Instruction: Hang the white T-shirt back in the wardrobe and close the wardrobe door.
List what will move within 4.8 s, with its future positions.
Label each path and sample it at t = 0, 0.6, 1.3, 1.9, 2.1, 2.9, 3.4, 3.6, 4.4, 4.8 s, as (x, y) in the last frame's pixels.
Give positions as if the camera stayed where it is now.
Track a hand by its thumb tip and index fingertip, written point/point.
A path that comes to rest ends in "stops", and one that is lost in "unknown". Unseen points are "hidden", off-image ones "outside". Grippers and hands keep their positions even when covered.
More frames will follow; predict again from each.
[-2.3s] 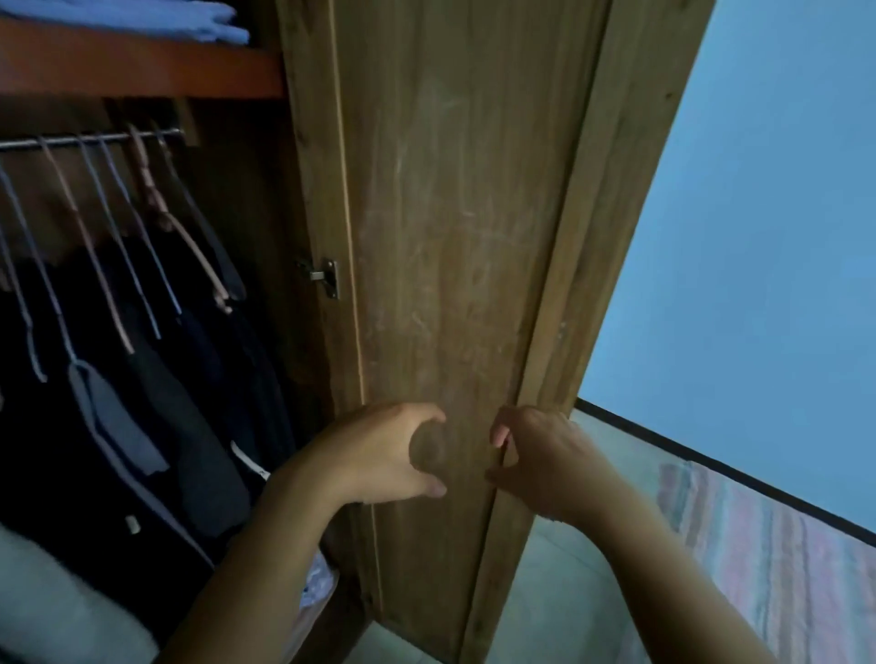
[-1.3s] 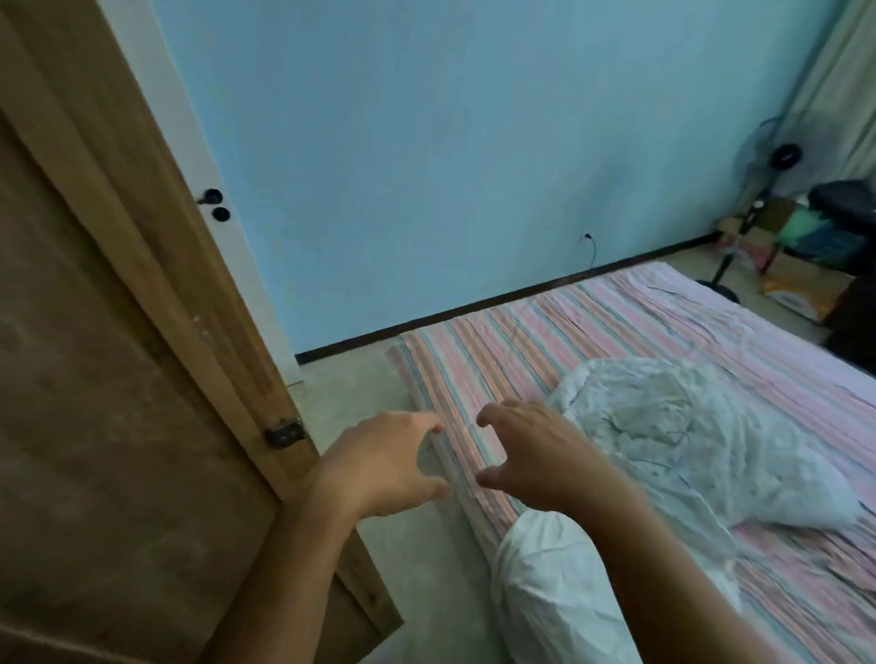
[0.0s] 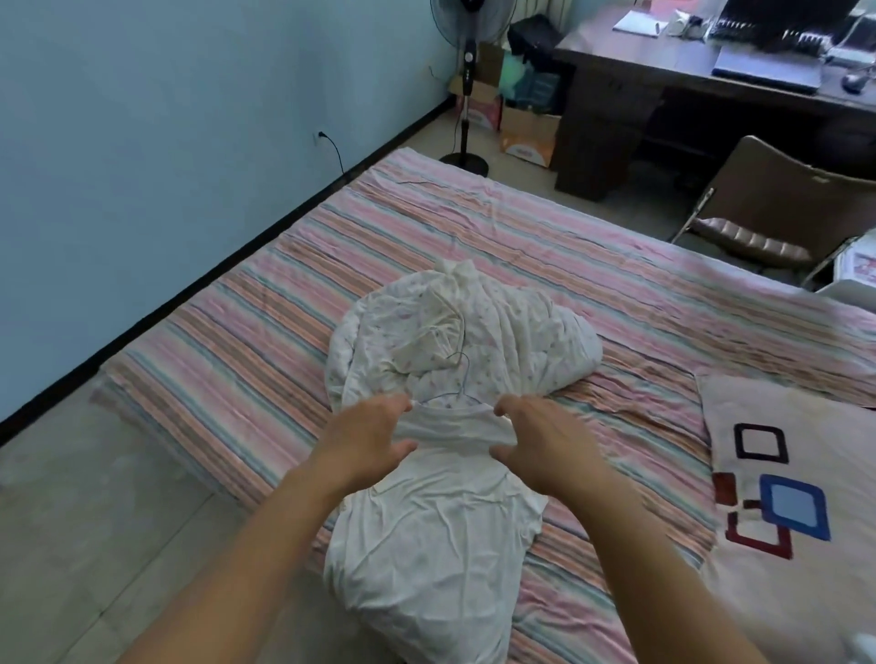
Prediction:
white T-shirt on a wire hanger: (435, 534) (435, 534) (428, 548) (425, 551) (425, 546) (386, 485) (273, 489) (210, 515) outside outside
left hand: (420, 436)/(412, 397) (431, 389)/(426, 377) (413, 407)/(413, 403) (417, 412)/(419, 416) (415, 404)/(416, 408) (301, 389)/(307, 391) outside outside unknown
right hand: (489, 438)/(495, 412) (502, 397)/(501, 385) (487, 413)/(488, 407) (475, 421)/(475, 422) (476, 419)/(470, 417) (403, 372)/(400, 377) (163, 408)/(171, 399) outside unknown

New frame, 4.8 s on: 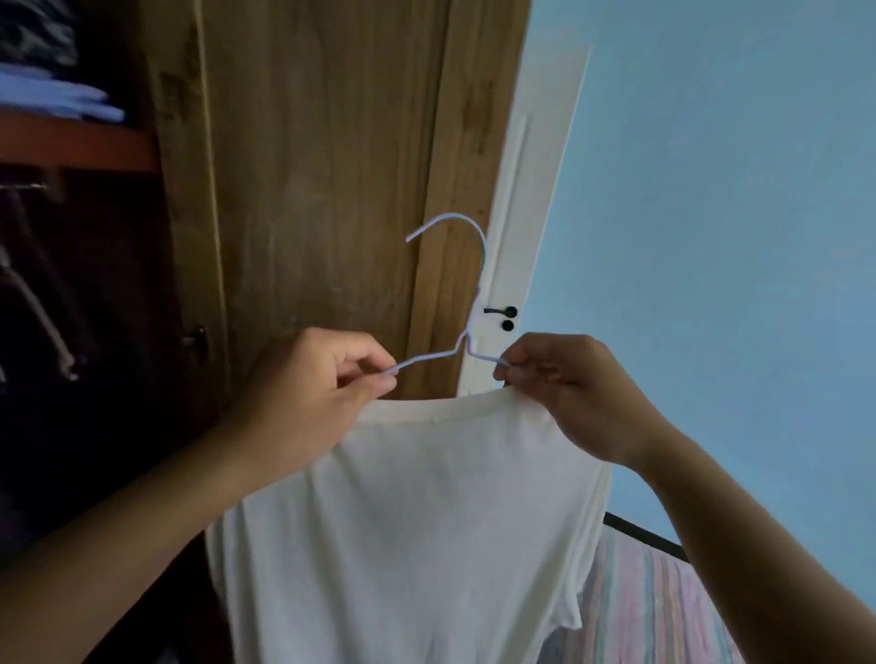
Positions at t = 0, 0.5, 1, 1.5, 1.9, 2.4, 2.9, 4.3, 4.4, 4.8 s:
white T-shirt on a wire hanger: (411, 534) (244, 529) (33, 581) outside outside outside outside outside outside outside
left hand: (396, 379)/(400, 383) (80, 346)/(72, 352) outside outside unknown
right hand: (512, 371)/(504, 383) (243, 338)/(232, 344) outside outside outside unknown

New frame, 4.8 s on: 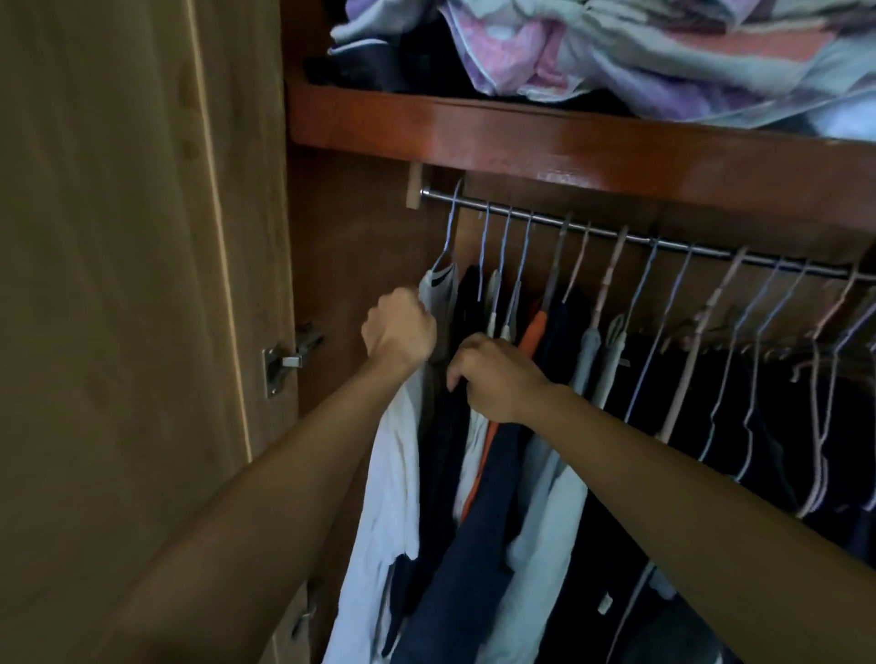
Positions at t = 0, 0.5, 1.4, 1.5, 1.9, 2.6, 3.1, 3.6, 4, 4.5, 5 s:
white T-shirt on a wire hanger: (386, 493) (386, 502) (380, 523) (380, 523) (380, 523) (380, 523) (380, 523) (380, 523) hidden hidden hidden
wooden wardrobe door with a picture sticker: (123, 329) (123, 329) (123, 329) (123, 329) (123, 329) (123, 329) (176, 263) (323, 256) (398, 311) (429, 310) (447, 303)
left hand: (416, 309)/(414, 308) (418, 320)/(412, 321) (339, 444)/(327, 406) (324, 468)/(315, 429) (273, 645)/(264, 574) unknown
right hand: (479, 387)/(447, 387) (457, 383)/(431, 378) (441, 417)/(417, 384) (441, 422)/(414, 382) (382, 521)/(344, 461) unknown

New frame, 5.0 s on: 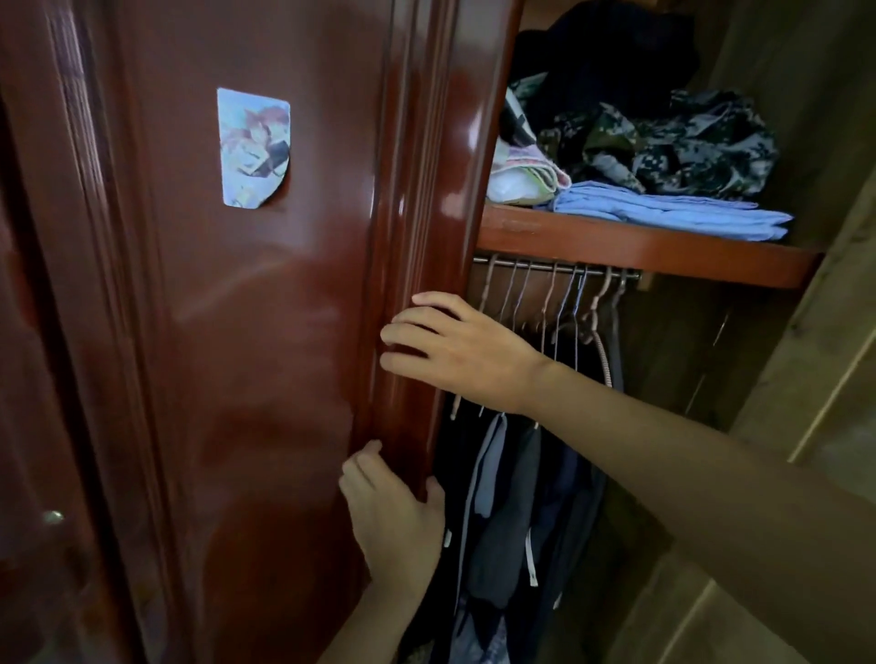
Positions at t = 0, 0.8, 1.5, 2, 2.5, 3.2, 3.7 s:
wooden wardrobe door with a picture sticker: (260, 322) (311, 260) stops
plain wooden wardrobe door with a lock: (821, 424) (821, 424) outside outside (742, 396) (630, 338) (637, 338)
left hand: (438, 482)/(385, 443) (745, 542)/(772, 490) outside outside (728, 552)/(826, 430) (476, 335)/(557, 298) (466, 349)/(529, 298)
right hand: (429, 347)/(389, 349) outside outside outside outside/(750, 576) (446, 436)/(534, 394) (448, 422)/(525, 380)

